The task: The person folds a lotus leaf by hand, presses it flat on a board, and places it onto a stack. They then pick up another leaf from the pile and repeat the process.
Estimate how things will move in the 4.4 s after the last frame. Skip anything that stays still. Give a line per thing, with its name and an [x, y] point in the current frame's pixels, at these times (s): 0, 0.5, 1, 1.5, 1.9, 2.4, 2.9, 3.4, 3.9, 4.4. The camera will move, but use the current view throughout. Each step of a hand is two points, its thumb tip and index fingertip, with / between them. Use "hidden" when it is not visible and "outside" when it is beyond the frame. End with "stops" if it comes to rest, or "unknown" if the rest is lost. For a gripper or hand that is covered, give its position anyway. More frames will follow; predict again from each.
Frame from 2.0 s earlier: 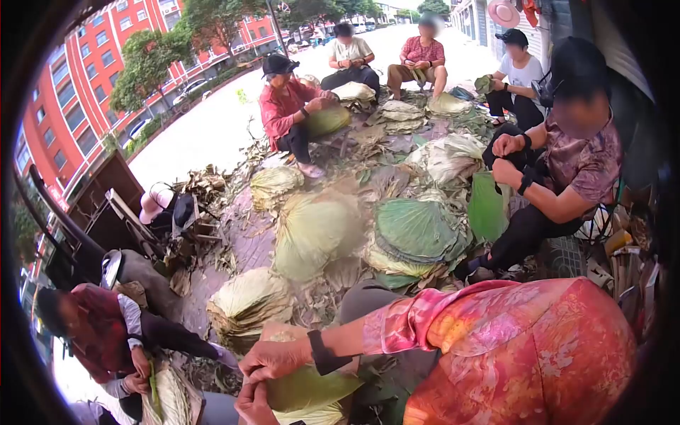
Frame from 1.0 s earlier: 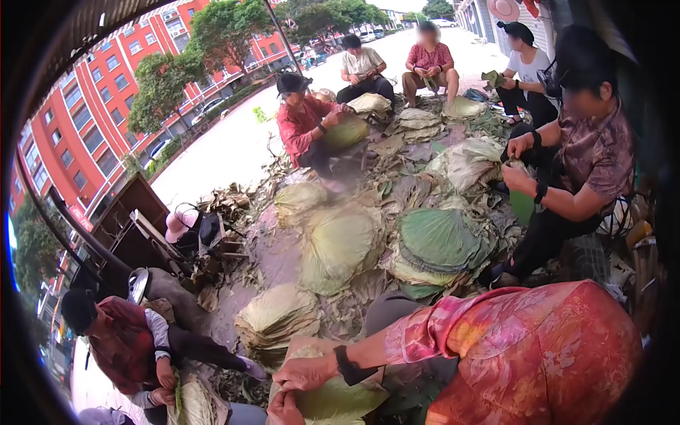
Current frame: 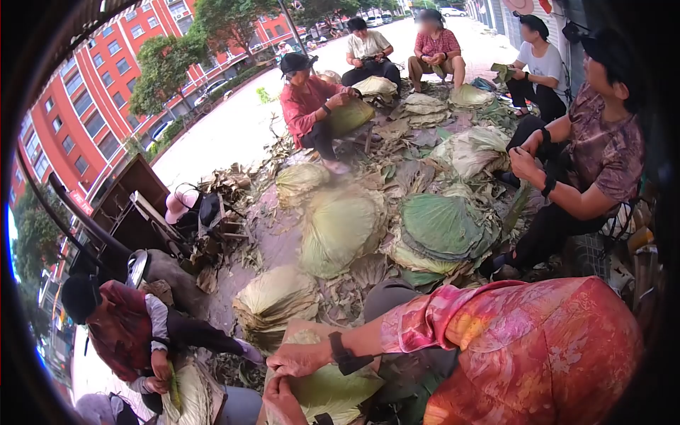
pale green lotus leaf: [329, 391] [322, 386] [318, 390] stops
right hand: [280, 377]/[283, 368] [274, 369]/[281, 368] [276, 373]/[278, 370] [268, 369]/[281, 369] [280, 374]/[285, 370] stops

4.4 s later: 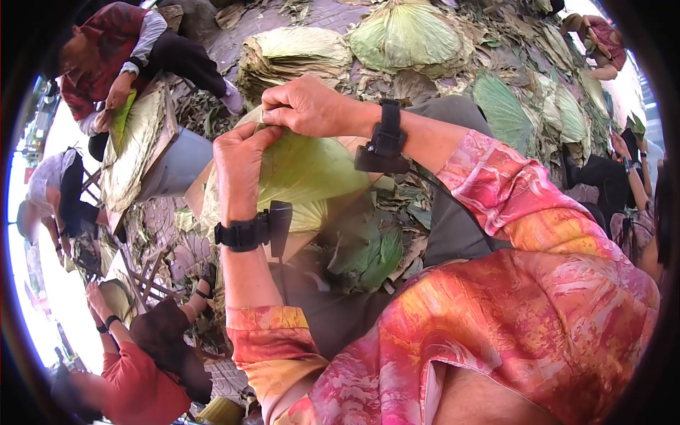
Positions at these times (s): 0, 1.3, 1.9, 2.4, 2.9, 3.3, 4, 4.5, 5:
left hand: [275, 129]/[279, 128] [276, 126]/[275, 126] [283, 132]/[284, 127] [280, 129]/[280, 131] [283, 133]/[285, 128] [283, 131]/[283, 126] [289, 130]/[290, 127] stops
right hand: [268, 120]/[273, 117] [272, 117]/[279, 119] [273, 122]/[286, 118] [273, 115]/[283, 119] [276, 122]/[283, 121] [276, 120]/[284, 121] [277, 122]/[289, 120] [279, 118]/[287, 118] [283, 117]/[289, 118]

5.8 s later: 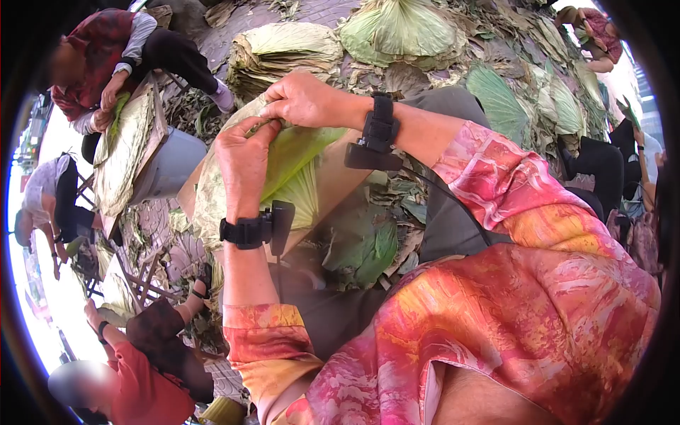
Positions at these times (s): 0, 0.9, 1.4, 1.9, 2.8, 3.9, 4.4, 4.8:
pale green lotus leaf: [293, 151] [291, 148] [289, 148] [288, 147] [285, 144] [287, 146] [285, 144] [277, 149]
left hand: [275, 123]/[277, 120] [273, 127]/[273, 127] [281, 126]/[283, 121] [274, 123]/[277, 122] [278, 122]/[281, 119] [276, 124]/[279, 123] [266, 122]/[270, 122] [253, 128]/[253, 129]
right hand: [266, 115]/[279, 115] [266, 116]/[278, 121] [269, 118]/[280, 116] [266, 114]/[276, 115] [270, 115]/[282, 114] [269, 116]/[280, 114] [274, 125]/[275, 124] [263, 129]/[257, 132]

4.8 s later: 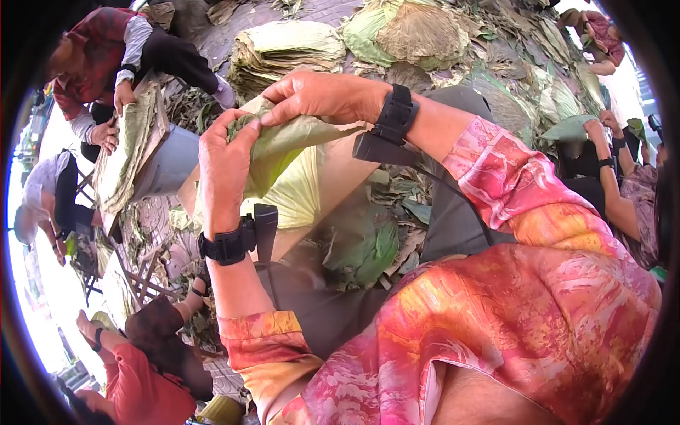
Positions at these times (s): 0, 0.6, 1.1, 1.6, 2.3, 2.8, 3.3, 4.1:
left hand: [256, 121]/[256, 123] [267, 123]/[270, 121] [267, 117]/[269, 114] [273, 120]/[276, 121] [278, 119]/[281, 116] [275, 118]/[275, 120] [278, 122]/[281, 122] [279, 123]/[282, 122]
right hand: [266, 122]/[260, 125] [265, 113]/[274, 113] [269, 109]/[277, 113] stops

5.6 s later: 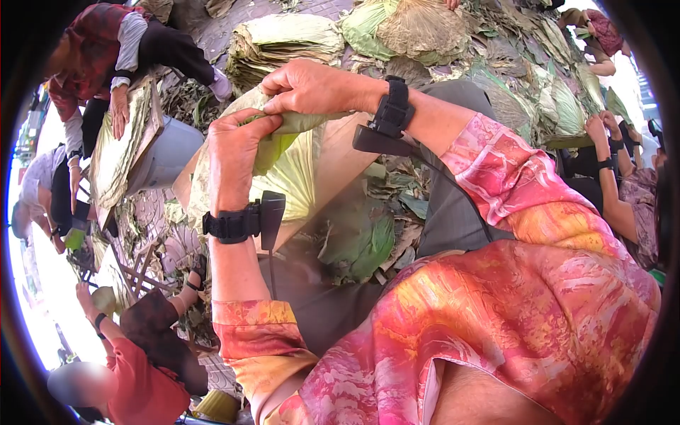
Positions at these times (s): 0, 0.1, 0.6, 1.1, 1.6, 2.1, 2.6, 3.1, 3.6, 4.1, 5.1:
pale green lotus leaf: [282, 129] [281, 129] [275, 135] [278, 145] [278, 140] [279, 137] [279, 133] [282, 129] [284, 128] [279, 133] [279, 133]
left hand: [276, 119]/[277, 118] [277, 118]/[278, 118] [252, 108]/[253, 105] [257, 129]/[260, 123] [259, 116]/[259, 112] [273, 122]/[273, 118] [273, 119]/[274, 116] [271, 113]/[270, 108] [277, 114]/[278, 111] stops
right hand: [269, 110]/[279, 109] [271, 109]/[281, 107] [280, 131]/[282, 127] [262, 116]/[264, 115] [280, 126]/[272, 119] [267, 112]/[270, 111] [267, 109]/[277, 111] [268, 104]/[273, 110] [272, 107]/[268, 106] [267, 106]/[280, 110] [268, 107]/[281, 105]

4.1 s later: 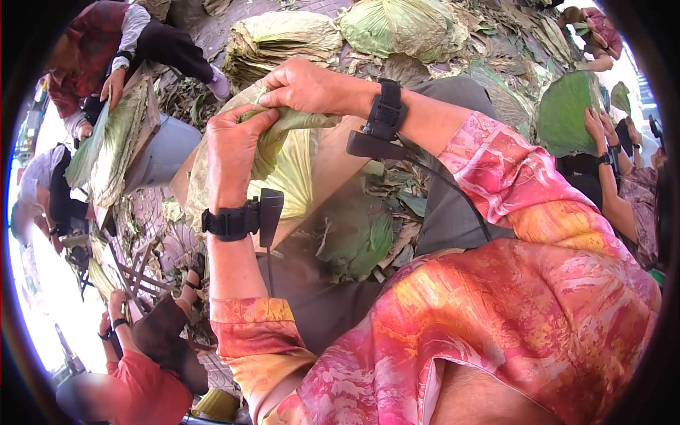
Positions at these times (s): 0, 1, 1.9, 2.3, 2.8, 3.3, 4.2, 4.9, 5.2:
left hand: [275, 113]/[277, 111] [275, 113]/[277, 108] [272, 109]/[273, 109] [268, 106]/[268, 106] [273, 110]/[273, 110] [268, 104]/[270, 106] [269, 110]/[269, 106] [263, 102]/[265, 100] [268, 105]/[267, 99]
right hand: [264, 102]/[278, 107] [265, 104]/[278, 102] [263, 102]/[277, 101] [265, 97]/[271, 105] [266, 103]/[275, 105] [265, 102]/[271, 107] [266, 95]/[269, 100] [265, 94]/[272, 102] [266, 96]/[266, 95]

